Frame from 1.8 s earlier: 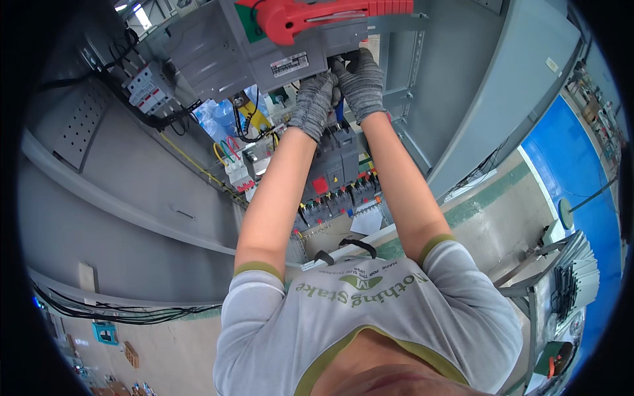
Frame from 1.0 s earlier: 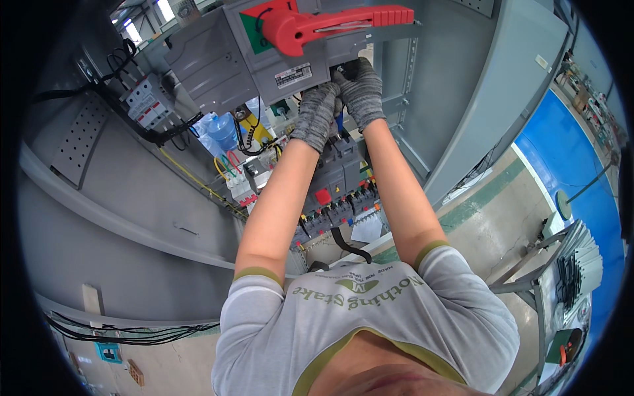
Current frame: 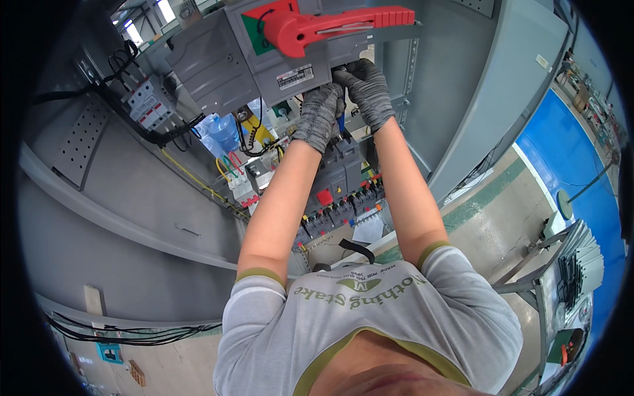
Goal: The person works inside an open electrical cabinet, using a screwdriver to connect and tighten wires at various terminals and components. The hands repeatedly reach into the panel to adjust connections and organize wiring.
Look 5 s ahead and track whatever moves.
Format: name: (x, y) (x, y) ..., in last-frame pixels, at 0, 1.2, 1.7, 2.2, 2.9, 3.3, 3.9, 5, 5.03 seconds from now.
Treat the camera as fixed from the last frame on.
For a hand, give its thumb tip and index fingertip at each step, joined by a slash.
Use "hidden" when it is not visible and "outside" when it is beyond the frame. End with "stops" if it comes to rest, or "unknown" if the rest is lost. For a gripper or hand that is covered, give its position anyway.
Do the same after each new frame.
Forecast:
left hand: (339, 87)/(338, 95) (336, 84)/(336, 92) (333, 77)/(333, 83) (339, 80)/(326, 67) (337, 79)/(333, 73) (336, 77)/(333, 76) (330, 78)/(333, 77) stops
right hand: (338, 74)/(345, 69) (340, 73)/(343, 71) (341, 74)/(343, 75) (337, 74)/(340, 71) (343, 77)/(344, 74) (347, 79)/(344, 75) (347, 110)/(344, 107) (334, 84)/(334, 81) (334, 84)/(335, 80)

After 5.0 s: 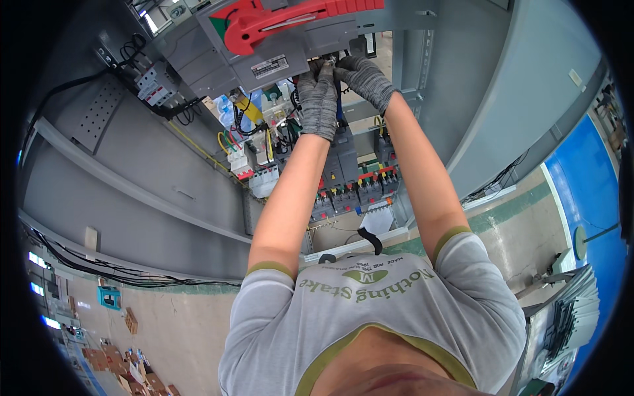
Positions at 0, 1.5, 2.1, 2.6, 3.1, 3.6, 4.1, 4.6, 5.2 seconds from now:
left hand: (326, 63)/(328, 62) (327, 64)/(327, 64) (329, 63)/(327, 60) (330, 61)/(324, 54) (333, 65)/(331, 57) (332, 69)/(332, 59) (339, 80)/(338, 60) stops
right hand: (333, 71)/(338, 68) (337, 65)/(335, 71) (335, 62)/(339, 65) (339, 58)/(347, 59) (340, 57)/(346, 58) (404, 87)/(401, 83) (353, 63)/(355, 56) (341, 67)/(348, 61) (341, 67)/(348, 61)

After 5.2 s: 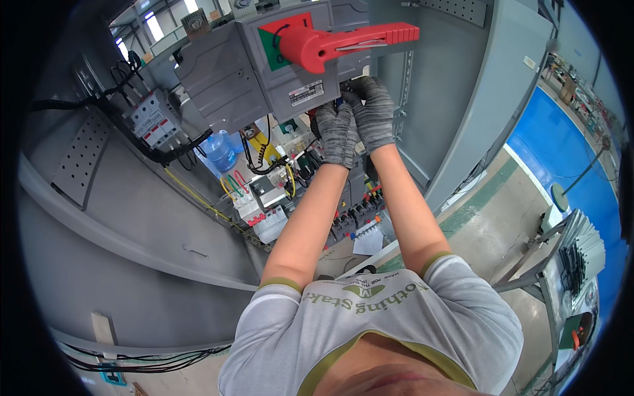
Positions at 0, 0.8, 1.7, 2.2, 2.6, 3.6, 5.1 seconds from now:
left hand: (343, 106)/(338, 91) (346, 103)/(339, 89) (343, 104)/(339, 88) (346, 105)/(340, 87) (343, 104)/(338, 89) (341, 104)/(337, 91) (335, 108)/(325, 87)
right hand: (347, 94)/(353, 88) (345, 87)/(354, 92) (352, 88)/(354, 90) (360, 94)/(359, 88) (361, 104)/(358, 95) (364, 107)/(359, 89) (347, 92)/(351, 83)

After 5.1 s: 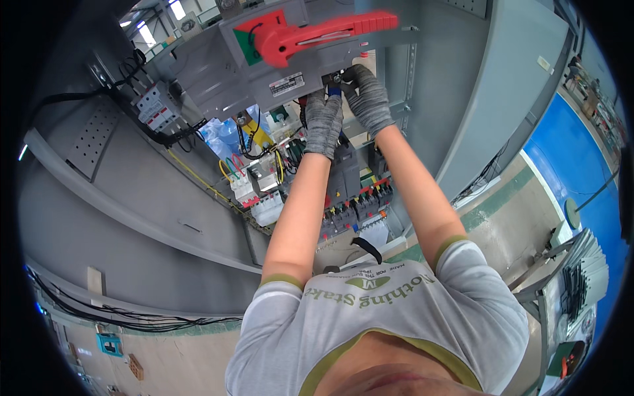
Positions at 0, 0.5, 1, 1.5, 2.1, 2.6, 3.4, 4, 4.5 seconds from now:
left hand: (332, 99)/(324, 77) (332, 100)/(323, 80) (336, 102)/(326, 80) (332, 97)/(327, 80) (330, 90)/(333, 87) (337, 94)/(333, 81) (336, 84)/(320, 81) (333, 85)/(322, 81) (330, 87)/(322, 82)
right hand: (344, 84)/(348, 74) (342, 87)/(342, 76) (348, 88)/(343, 77) (338, 85)/(345, 73) (336, 82)/(344, 77) (340, 89)/(347, 75) (336, 83)/(335, 77) stops

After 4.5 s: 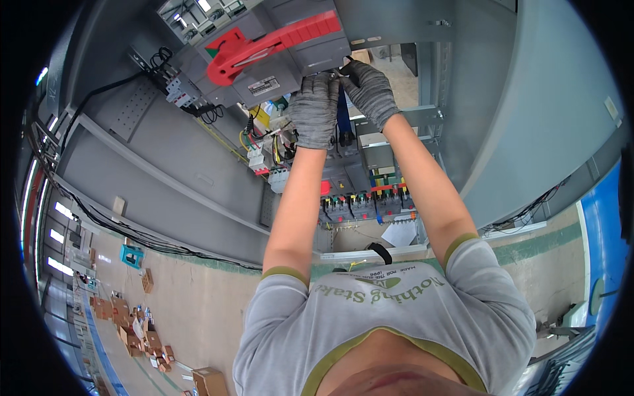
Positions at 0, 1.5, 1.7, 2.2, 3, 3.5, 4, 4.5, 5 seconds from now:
left hand: (331, 83)/(325, 77) (283, 140)/(289, 125) (289, 131)/(296, 118) (255, 127)/(261, 114) (299, 108)/(288, 82) (302, 96)/(301, 80) (308, 105)/(315, 98) (298, 110)/(303, 109) (295, 105)/(302, 111)
right hand: (345, 79)/(344, 71) (308, 86)/(326, 78) (311, 83)/(327, 76) (300, 115)/(316, 99) (297, 127)/(305, 110) (283, 131)/(294, 106) (301, 111)/(308, 106) (310, 84)/(316, 73) (316, 87)/(316, 76)

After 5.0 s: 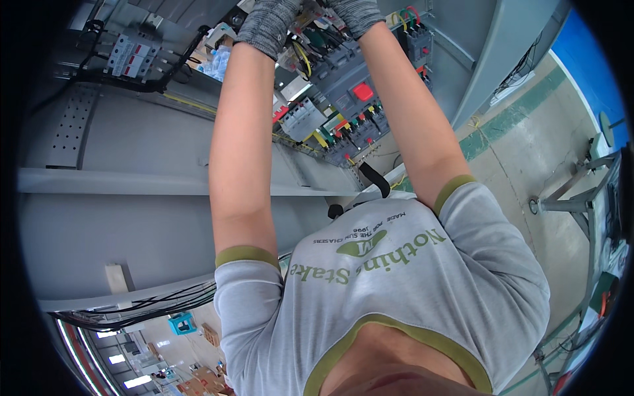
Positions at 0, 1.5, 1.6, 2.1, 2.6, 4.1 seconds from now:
left hand: outside outside/(307, 1) outside/(294, 5) (298, 2)/(295, 3) outside/(299, 1) (299, 4)/outside

